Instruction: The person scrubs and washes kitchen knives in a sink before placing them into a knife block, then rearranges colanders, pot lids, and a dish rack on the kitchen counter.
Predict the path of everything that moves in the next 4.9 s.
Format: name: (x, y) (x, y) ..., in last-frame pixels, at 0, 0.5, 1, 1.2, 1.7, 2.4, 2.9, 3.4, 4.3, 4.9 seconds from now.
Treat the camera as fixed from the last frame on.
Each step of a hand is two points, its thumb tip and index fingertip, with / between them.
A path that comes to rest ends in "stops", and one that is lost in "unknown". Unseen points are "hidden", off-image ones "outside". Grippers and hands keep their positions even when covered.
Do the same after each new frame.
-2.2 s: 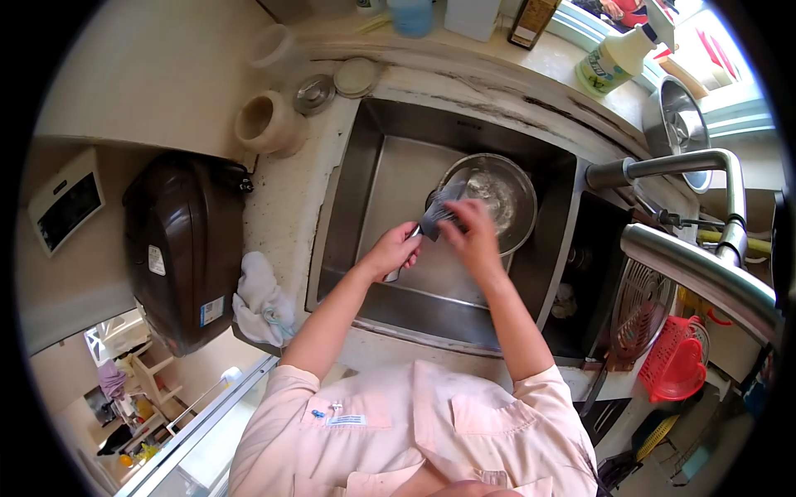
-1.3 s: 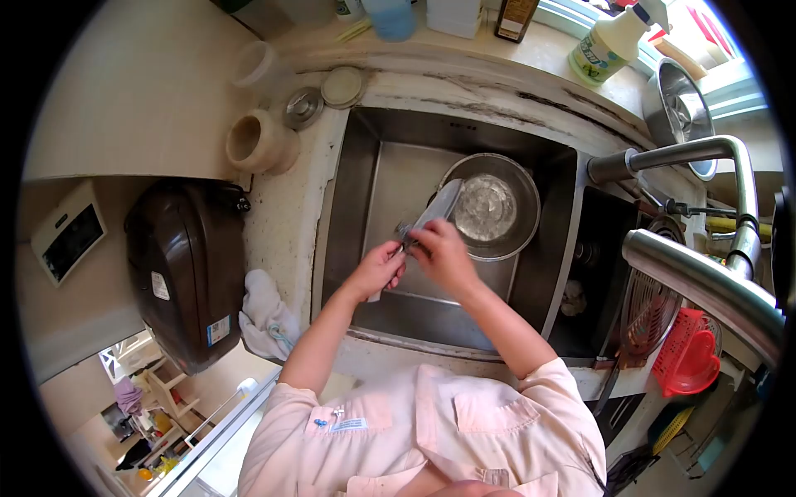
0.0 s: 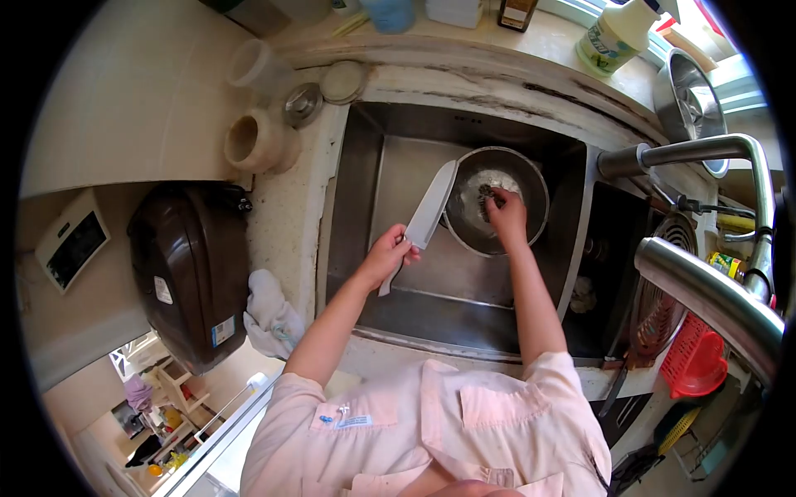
stainless steel kitchen knife: (423, 221) (423, 246) (408, 253) (414, 254) (413, 247) (411, 247) (409, 239) (407, 217) (411, 199) (416, 204)
steel wool scrubber: (490, 196) (475, 192) (439, 208) (476, 192) (420, 226) (449, 213) (497, 204) (465, 232) (475, 204) (412, 209)
left hand: (411, 235)/(415, 236) (410, 261)/(404, 273) (399, 261)/(395, 274) (399, 266)/(394, 279) (403, 257)/(400, 270) (402, 255)/(399, 268) (398, 248)/(401, 258) (389, 221)/(402, 231) (389, 208)/(402, 233) (398, 221)/(409, 226)
right hand: (489, 201)/(493, 188) (471, 192)/(472, 183) (445, 217)/(447, 206) (475, 195)/(474, 187) (431, 231)/(431, 218) (456, 220)/(458, 207) (494, 206)/(494, 198) (467, 236)/(463, 230) (472, 212)/(471, 200) (407, 230)/(403, 217)

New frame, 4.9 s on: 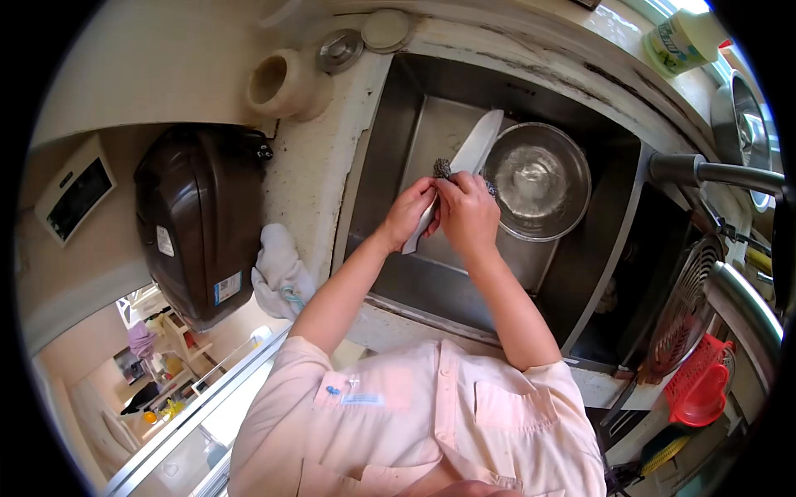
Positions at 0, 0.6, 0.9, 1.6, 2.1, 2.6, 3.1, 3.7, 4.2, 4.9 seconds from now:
stainless steel kitchen knife: (456, 170) (452, 173) (454, 185) (446, 190) (450, 192) (453, 210) (437, 204) (458, 203) (447, 208) (438, 203)
steel wool scrubber: (453, 175) (523, 186) (493, 169) (478, 189) (486, 201) (491, 199) (533, 192) (445, 205) (443, 202) (538, 185)
left hand: (434, 186)/(445, 193) (434, 205)/(430, 192) (429, 212)/(429, 210) (416, 214)/(417, 214) (430, 222)/(419, 213) (433, 253)/(447, 237) (425, 241)/(438, 227) (440, 243)/(445, 240) (435, 243)/(438, 241) (424, 238)/(437, 229)
right hand: (444, 197)/(441, 183) (513, 189)/(519, 177) (490, 180)/(493, 169) (473, 199)/(475, 184) (497, 178)/(504, 180) (495, 175)/(491, 174) (520, 186)/(526, 178) (440, 209)/(446, 203) (442, 201)/(449, 198) (533, 195)/(542, 178)

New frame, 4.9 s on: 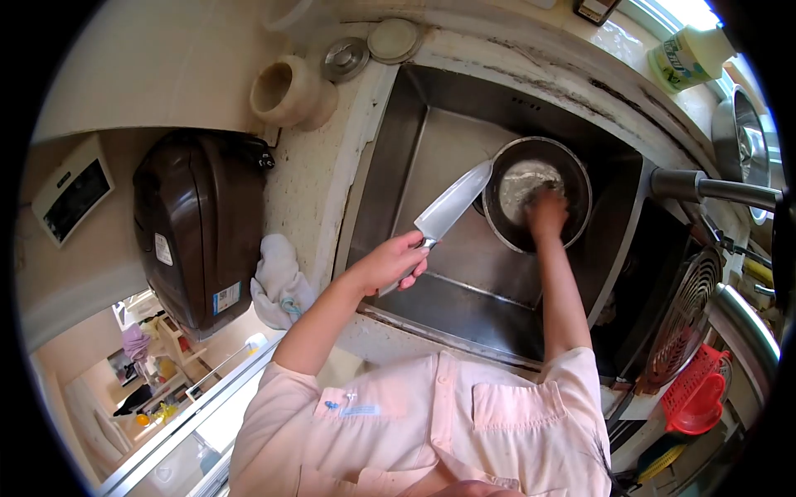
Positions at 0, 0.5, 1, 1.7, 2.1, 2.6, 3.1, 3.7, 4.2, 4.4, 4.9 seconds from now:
stainless steel kitchen knife: (442, 217) (451, 216) (439, 236) (447, 223) (454, 193) (461, 199) (448, 188) (447, 182) (471, 199) (467, 199) (460, 200)
steel wool scrubber: (539, 199) (440, 224) (542, 187) (542, 176) (444, 253) (459, 236) (524, 207) (539, 191) (463, 209) (459, 209) (442, 213)
left hand: (428, 253)/(440, 244) (429, 264)/(439, 255) (416, 279)/(432, 269) (434, 266)/(445, 254) (420, 201)/(459, 214) (429, 213)/(467, 218) (449, 238)/(449, 226) (443, 236)/(434, 233) (452, 256)/(445, 249) (449, 254)/(440, 251) (443, 252)/(437, 250)
right hand: (534, 208)/(543, 192) (433, 232)/(446, 228) (536, 187)/(545, 187) (538, 172)/(544, 171) (440, 260)/(448, 244) (453, 231)/(460, 229) (521, 208)/(526, 195) (533, 203)/(537, 187) (461, 224)/(463, 207) (464, 220)/(461, 205) (457, 228)/(444, 213)

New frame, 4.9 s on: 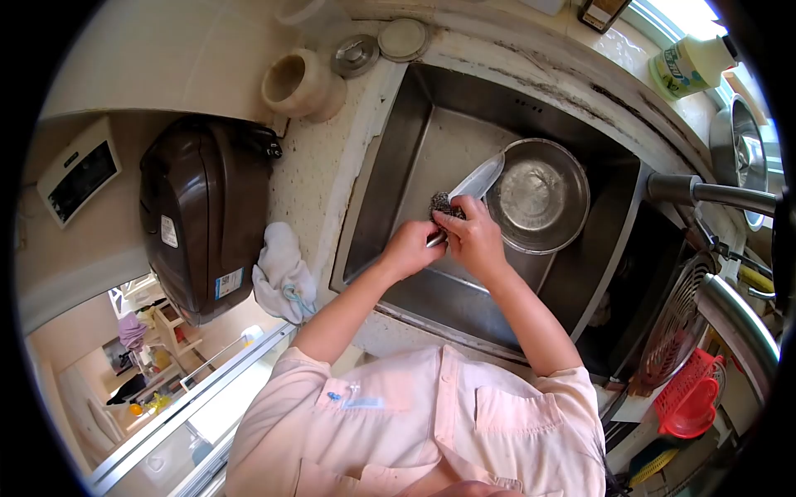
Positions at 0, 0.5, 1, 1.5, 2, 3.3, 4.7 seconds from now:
stainless steel kitchen knife: (461, 195) (453, 213) (458, 214) (443, 206) (458, 189) (469, 192) (466, 189)
steel wool scrubber: (444, 206) (545, 186) (520, 178) (536, 200) (458, 222) (475, 242) (453, 240)
left hand: (443, 245)/(438, 243) (438, 250)/(430, 249) (437, 253)/(433, 252) (429, 223)/(436, 234) (432, 214)/(449, 222) (443, 215)/(460, 226) (434, 216)/(447, 226)
right hand: (458, 222)/(446, 207) (540, 194)/(543, 179) (516, 184)/(522, 171) (524, 207)/(526, 191) (458, 234)/(456, 221) (485, 243)/(484, 226) (463, 243)/(461, 227)

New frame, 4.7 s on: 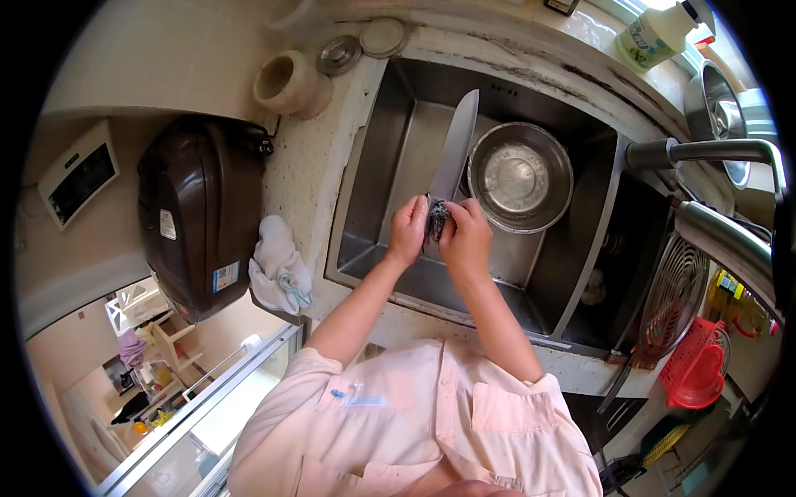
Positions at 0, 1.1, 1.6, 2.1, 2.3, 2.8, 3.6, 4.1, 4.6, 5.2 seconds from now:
stainless steel kitchen knife: (449, 170) (461, 179) (440, 197) (508, 222) (464, 227) (403, 232) (411, 228) (394, 228) (390, 223) (433, 223)
steel wool scrubber: (439, 216) (453, 174) (514, 199) (510, 218) (510, 218) (530, 222) (520, 221) (531, 252) (563, 259) (536, 246)
stainless steel bowl: (520, 176) (520, 176) (520, 176) (520, 176) (520, 176) (518, 181) (497, 177) (510, 199) (538, 167) (515, 194)
left hand: (421, 198)/(434, 207) (439, 214)/(441, 223) (414, 229)/(413, 209) (500, 232)/(504, 242) (462, 244)/(466, 250) (398, 254)/(405, 257) (404, 250)/(410, 254) (390, 250)/(396, 254) (387, 244)/(394, 248) (427, 243)/(432, 246)
right hand: (450, 220)/(447, 204) (455, 184)/(454, 163) (515, 209)/(515, 191) (695, 172)/(702, 171) (641, 201)/(646, 196) (519, 224)/(540, 215) (516, 211)/(521, 207) (539, 244)/(552, 241) (573, 239)/(587, 240) (523, 246)/(538, 245)

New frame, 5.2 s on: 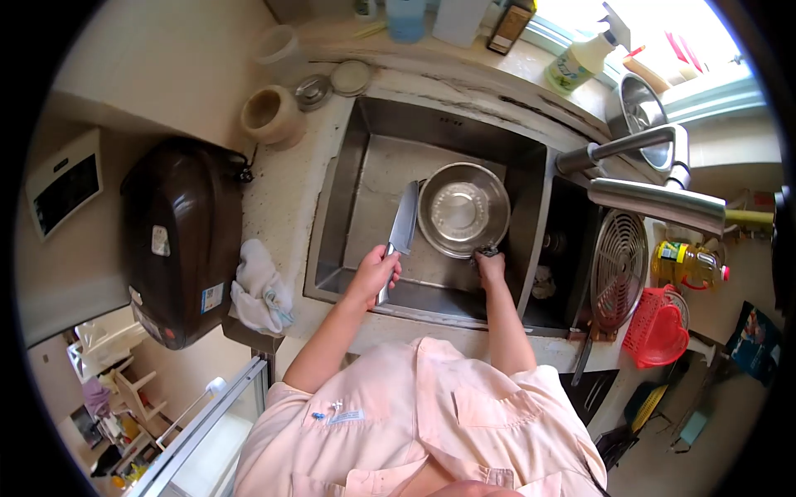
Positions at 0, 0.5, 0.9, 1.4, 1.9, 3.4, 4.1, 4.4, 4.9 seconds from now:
stainless steel kitchen knife: (400, 235) (452, 229) (479, 231) (495, 198) (491, 182) (487, 209) (487, 191) (502, 220) (488, 211)
steel wool scrubber: (486, 252) (467, 223) (467, 223) (467, 223) (467, 223) (467, 223) (467, 223) hidden hidden
left hand: (397, 252)/(400, 255) (449, 239)/(452, 247) (480, 221)/(487, 227) (489, 185)/(492, 186) (484, 171)/(488, 171) (496, 206)/(498, 213) (427, 209)/(425, 216) (487, 193)/(484, 197) (482, 194)/(488, 190)
right hand: (474, 253)/(488, 252) (610, 186)/(626, 188) (609, 179)/(604, 183) (609, 182)/(603, 180) (609, 183)/(604, 185) (516, 250)/(521, 231) (510, 209)/(491, 216) (512, 244)/(511, 239) (506, 165)/(500, 170)

